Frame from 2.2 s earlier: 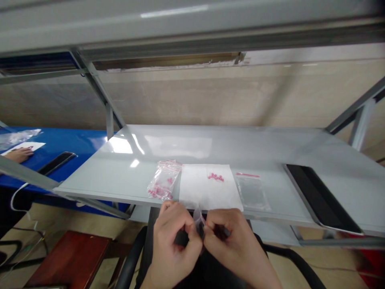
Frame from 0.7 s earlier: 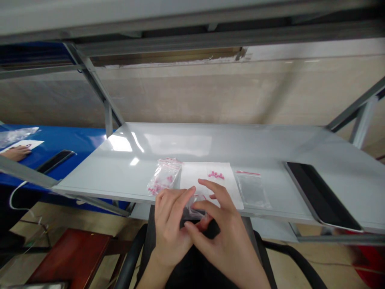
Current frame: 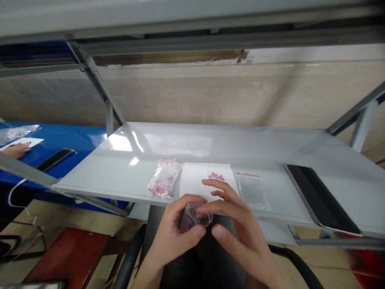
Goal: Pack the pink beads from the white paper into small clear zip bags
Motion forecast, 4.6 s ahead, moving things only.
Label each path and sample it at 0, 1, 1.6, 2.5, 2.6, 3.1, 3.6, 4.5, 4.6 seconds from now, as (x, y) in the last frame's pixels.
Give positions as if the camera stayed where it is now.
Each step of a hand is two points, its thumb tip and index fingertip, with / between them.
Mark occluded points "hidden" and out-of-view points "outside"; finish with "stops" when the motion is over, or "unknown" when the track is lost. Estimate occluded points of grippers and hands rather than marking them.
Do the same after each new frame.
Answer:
small clear zip bag with red strip: (195, 217) (189, 215) (198, 167) (205, 170) (205, 170) (206, 170) (211, 177) (223, 197) (223, 202)
left hand: (208, 227)/(207, 204) (193, 212)/(199, 196) (204, 173)/(206, 162) (206, 173)/(211, 165) (206, 172)/(210, 165) (203, 168)/(212, 164) (202, 167)/(211, 163) (232, 207)/(214, 175) (224, 214)/(208, 181)
right hand: (210, 227)/(200, 213) (244, 222)/(227, 219) (207, 211)/(200, 203) (207, 214)/(201, 201) (207, 214)/(201, 202) (208, 215)/(201, 202) (207, 214)/(201, 201) (225, 197)/(223, 192) (230, 198)/(226, 201)

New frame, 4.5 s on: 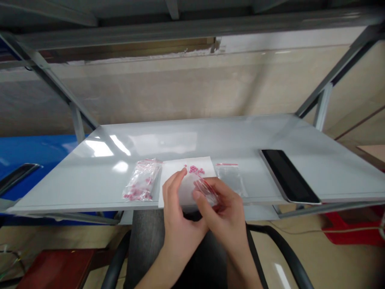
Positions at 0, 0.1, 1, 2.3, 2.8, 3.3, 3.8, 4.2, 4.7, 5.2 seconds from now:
small clear zip bag with red strip: (196, 193) (196, 198) (202, 217) (230, 199) (234, 176) (236, 177) (228, 174) (224, 174) (224, 175) (227, 176)
left hand: (207, 201)/(184, 172) (198, 209)/(178, 179) (192, 210)/(196, 215) (213, 183)/(215, 189) (231, 198)/(238, 188) (223, 182)/(228, 177) (232, 192)/(233, 183) (235, 203)/(234, 184) (235, 206)/(232, 185) (231, 205)/(230, 186)
right hand: (197, 192)/(195, 187) (202, 192)/(199, 196) (200, 209)/(200, 213) (238, 178)/(236, 179) (245, 161)/(242, 157) (245, 168)/(243, 160) (235, 171)/(226, 166) (230, 175)/(222, 172) stops

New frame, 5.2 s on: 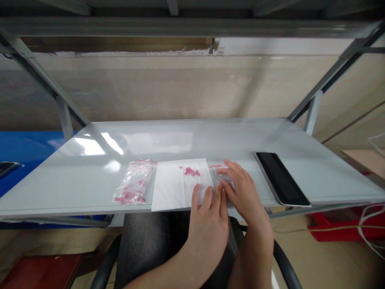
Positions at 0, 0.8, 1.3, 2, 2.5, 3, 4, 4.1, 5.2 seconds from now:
small clear zip bag with red strip: (135, 183) (135, 183) (135, 183) (135, 183) (136, 181) (155, 187) (173, 224) (171, 230) (174, 228)
left hand: (225, 209)/(225, 190) (226, 209)/(226, 191) (228, 210)/(227, 194) (213, 208)/(215, 190) (130, 191)/(132, 182) (140, 201)/(148, 195) (140, 212)/(137, 206) (160, 230)/(154, 242) (172, 244)/(161, 236)
right hand: (225, 179)/(218, 173) (228, 175)/(233, 159) (225, 181)/(213, 175) (231, 176)/(224, 170) (144, 205)/(127, 195) (166, 194)/(165, 188) (167, 235)/(182, 229) (159, 248)/(177, 236) (180, 232)/(187, 245)

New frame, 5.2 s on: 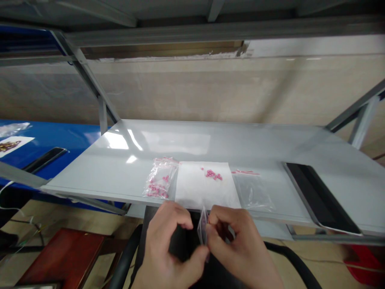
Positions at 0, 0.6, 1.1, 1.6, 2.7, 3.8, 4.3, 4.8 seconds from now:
small clear zip bag with red strip: (203, 227) (199, 230) (194, 218) (191, 215) (193, 247) (184, 187) (191, 169) (193, 170)
left hand: (205, 242)/(193, 232) (213, 250)/(208, 206) (200, 223)/(196, 199) (199, 218)/(197, 196) (198, 228)/(211, 222) (192, 201)/(191, 170) (197, 176)/(200, 162) (200, 177)/(201, 164)
right hand: (210, 232)/(219, 246) (213, 226)/(223, 238) (204, 222)/(209, 218) (199, 218)/(192, 230) (209, 226)/(209, 242) (229, 198)/(219, 196) (213, 198)/(209, 204) (211, 197)/(208, 201)

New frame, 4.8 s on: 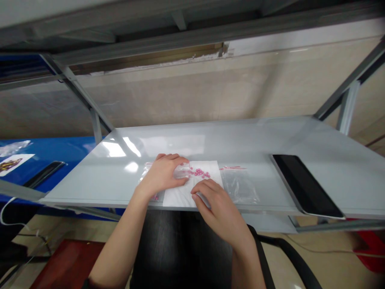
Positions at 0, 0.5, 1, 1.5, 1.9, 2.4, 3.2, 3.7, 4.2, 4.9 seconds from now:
small clear zip bag with red strip: (180, 171) (182, 170) (182, 171) (167, 184) (180, 199) (197, 215) (190, 218) (191, 218) (192, 221) (203, 232)
left hand: (187, 177)/(188, 164) (187, 177)/(190, 165) (182, 174)/(187, 162) (174, 186)/(169, 168) (188, 200)/(179, 177) (184, 211)/(186, 192) (182, 204)/(179, 215) (181, 202)/(181, 211) (186, 209)/(184, 216) (197, 208)/(196, 219)
right hand: (195, 194)/(192, 199) (194, 194)/(192, 199) (195, 194)/(192, 199) (209, 181)/(201, 179) (218, 187)/(216, 174) (195, 205)/(199, 216) (190, 208)/(189, 213) (195, 206)/(194, 211) (195, 208)/(194, 212) (204, 204)/(206, 212)

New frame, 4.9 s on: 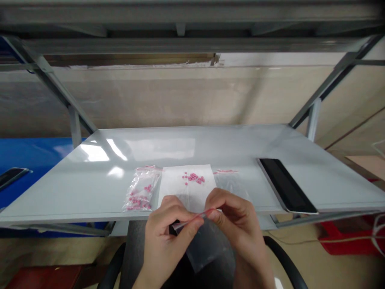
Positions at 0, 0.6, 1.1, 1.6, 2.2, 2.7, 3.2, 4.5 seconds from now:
small clear zip bag with red strip: (203, 240) (236, 193) (235, 187) (230, 188) stops
small clear zip bag with red strip: (141, 189) (141, 189) (141, 189) (141, 189) (145, 184) (170, 205) (174, 220) (180, 247)
left hand: (197, 215)/(197, 227) (222, 197)/(220, 176) (234, 217)/(241, 208) (144, 200)/(143, 189) (130, 204)/(137, 198) (141, 204)/(146, 192) (148, 207)/(144, 204) (179, 246)/(178, 263)
right hand: (205, 211)/(208, 219) (250, 175)/(247, 179) (247, 168)/(245, 165) (168, 208)/(153, 202) (160, 211)/(155, 202) (187, 206)/(190, 211) (192, 232)/(195, 234) (177, 277)/(189, 257)

